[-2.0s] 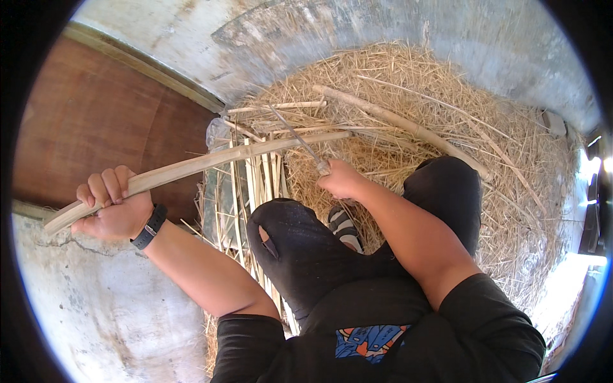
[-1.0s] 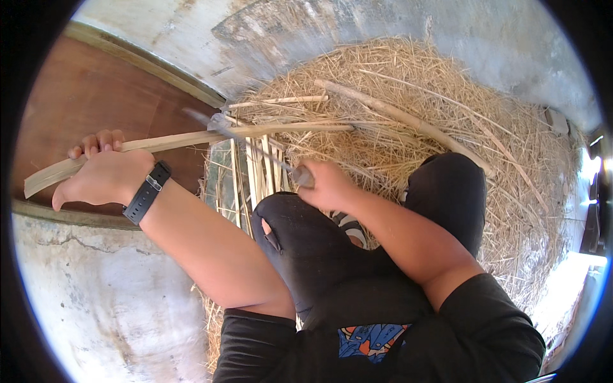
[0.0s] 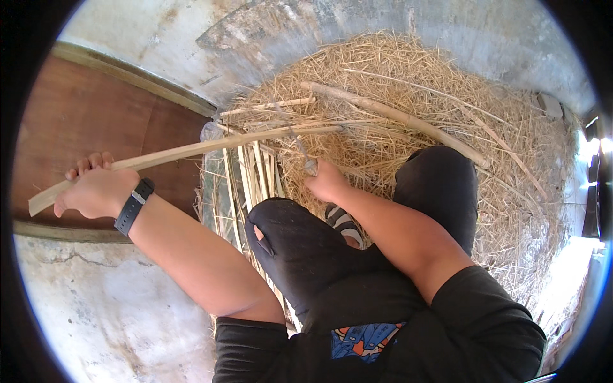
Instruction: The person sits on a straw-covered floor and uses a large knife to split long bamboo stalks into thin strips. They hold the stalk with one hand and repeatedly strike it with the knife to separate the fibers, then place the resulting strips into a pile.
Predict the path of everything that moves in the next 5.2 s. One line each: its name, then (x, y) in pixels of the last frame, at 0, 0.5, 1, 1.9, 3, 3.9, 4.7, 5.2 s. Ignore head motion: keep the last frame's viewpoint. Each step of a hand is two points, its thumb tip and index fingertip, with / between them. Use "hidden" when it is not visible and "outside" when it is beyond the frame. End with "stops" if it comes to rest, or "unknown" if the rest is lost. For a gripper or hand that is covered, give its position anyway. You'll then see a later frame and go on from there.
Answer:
long pale bamboo strip: (196, 148) (196, 156) (188, 159) (181, 176) (190, 189) (203, 183) (192, 176) (197, 173)
large knife with wooden handle: (299, 144) (267, 151) (240, 157) (236, 162) (227, 178) (247, 166) (245, 161) (249, 157)
left hand: (56, 214)/(76, 168) (59, 221)/(77, 183) (56, 225)/(74, 184) (68, 267)/(82, 224) (86, 278)/(103, 252) (85, 274)/(104, 253) (76, 265)/(88, 213) (76, 261)/(88, 214)
right hand: (304, 181)/(310, 172) (291, 191)/(294, 179) (285, 198)/(287, 182) (297, 190)/(294, 179) (293, 203)/(288, 191) (296, 200)/(296, 192) (283, 200)/(282, 185) (292, 197)/(293, 184)

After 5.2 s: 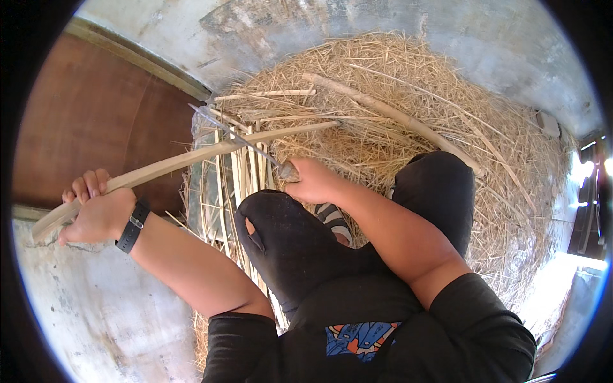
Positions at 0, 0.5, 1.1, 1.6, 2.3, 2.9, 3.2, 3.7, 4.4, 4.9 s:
long pale bamboo strip: (193, 156) (157, 169) (168, 192) (148, 205) (158, 176) (155, 171) (170, 175) (171, 188) (172, 173) (180, 165)
large knife with wooden handle: (249, 145) (254, 139) (271, 101) (305, 66) (273, 119) (216, 158) (283, 152) (263, 156) (262, 149) (291, 144)
right hand: (290, 189)/(292, 176) (293, 182)/(295, 172) (313, 151)/(316, 141) (323, 128)/(327, 121) (294, 166)/(298, 150) (280, 201)/(277, 186) (302, 186)/(302, 177) (285, 192)/(284, 180) (287, 186)/(288, 175) (299, 178)/(300, 167)

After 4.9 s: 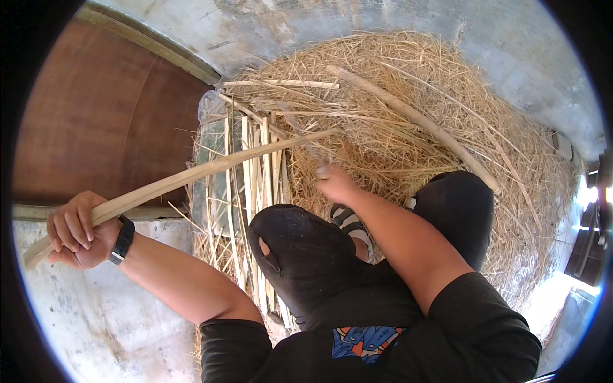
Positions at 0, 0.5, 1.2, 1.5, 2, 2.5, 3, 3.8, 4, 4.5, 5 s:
large knife with wooden handle: (308, 146) (299, 149) (288, 153) (304, 157) (285, 163) (296, 151) (263, 146) (316, 145) (252, 161) (258, 169) (304, 153)
left hand: (53, 264)/(63, 250) (58, 265)/(68, 257) (65, 253)/(74, 248) (66, 250)/(75, 244) (63, 244)/(73, 237) (75, 226)/(87, 218) (46, 277)/(58, 270) (65, 248)/(76, 233) (67, 255)/(77, 243) (66, 252)/(75, 241) (63, 246)/(73, 236)
right hand: (317, 183)/(318, 170) (312, 185)/(314, 174) (305, 190)/(307, 182) (311, 188)/(315, 181) (301, 194)/(303, 182) (306, 185)/(309, 177) (297, 186)/(301, 171) (324, 180)/(327, 175) (292, 197)/(292, 186) (305, 193)/(305, 184) (323, 191)/(327, 181)

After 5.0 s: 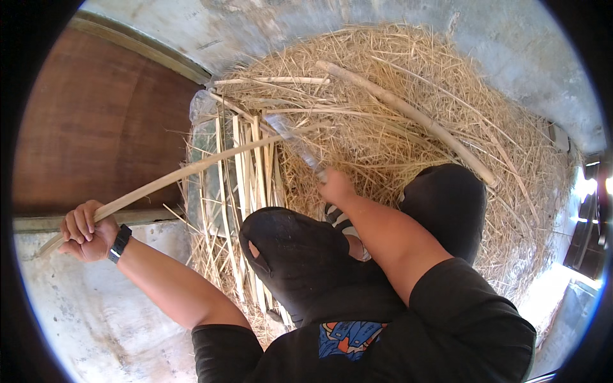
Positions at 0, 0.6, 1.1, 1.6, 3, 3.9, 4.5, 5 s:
long pale bamboo strip: (180, 173) (182, 170) (175, 166) (166, 153) (184, 164) (164, 173) (132, 194) (112, 199)
large knife with wooden handle: (300, 148) (333, 148) (307, 138) (230, 126) (243, 146) (305, 133) (260, 134) (320, 91)
left hand: (60, 250)/(70, 240) (57, 250)/(66, 240) (45, 245)/(56, 224) (36, 243)/(47, 198) (55, 265)/(70, 247) (54, 264)/(67, 230) (53, 264)/(65, 233) unknown
right hand: (320, 187)/(324, 177) (329, 182)/(337, 176) (317, 176)/(323, 170) (275, 176)/(275, 162) (281, 186)/(278, 171) (311, 170)/(314, 166) (317, 164)/(317, 152) (354, 148)/(355, 133)

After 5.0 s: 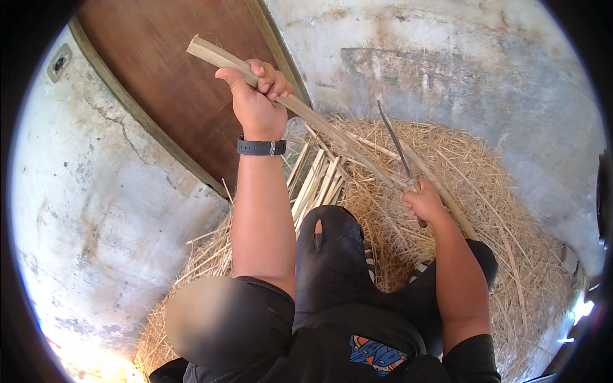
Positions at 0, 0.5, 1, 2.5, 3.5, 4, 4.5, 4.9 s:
long pale bamboo strip: (306, 113) (323, 105) (311, 104) (292, 126) (304, 148) (305, 145) (294, 146) (303, 146)
large knife with wooden handle: (399, 151) (408, 141) (359, 129) (346, 161) (363, 165) (370, 176) (362, 155) (368, 171)
left hand: (212, 71)/(262, 75) (230, 43)/(275, 51) (215, 49)/(255, 53) (184, 94)/(223, 90) (156, 109)/(203, 102) (166, 97)/(204, 94) (161, 103)/(200, 102) (168, 108)/(199, 110)
right hand: (405, 194)/(408, 188) (412, 191)/(418, 186) (352, 183)/(357, 175) (357, 203)/(361, 197) (369, 206)/(373, 199) (366, 212)/(370, 209) (371, 199)/(375, 188) (371, 210)/(374, 208)

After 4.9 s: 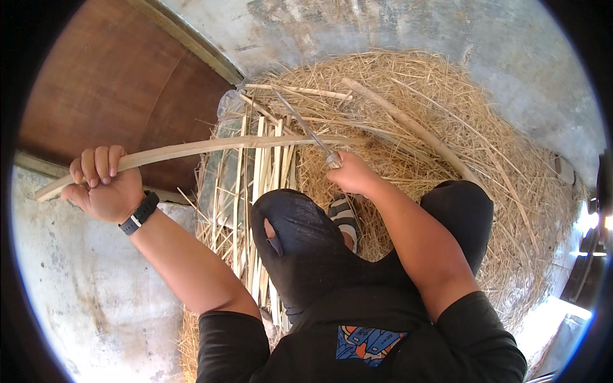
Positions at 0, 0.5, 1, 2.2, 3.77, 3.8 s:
long pale bamboo strip: (211, 146) (211, 153) (221, 146) (219, 148) (202, 109) (202, 102)
large knife with wooden handle: (310, 132) (316, 139) (295, 145) (285, 143) (284, 57) (285, 54)
left hand: (58, 200)/(81, 181) (67, 210)/(86, 199) (61, 199)/(83, 182) (57, 205)/(81, 176) unknown
right hand: (329, 178)/(332, 173) (332, 181)/(334, 180) (320, 179)/(320, 166) (315, 186)/(317, 181) (304, 130)/(307, 112) (305, 129)/(306, 110)

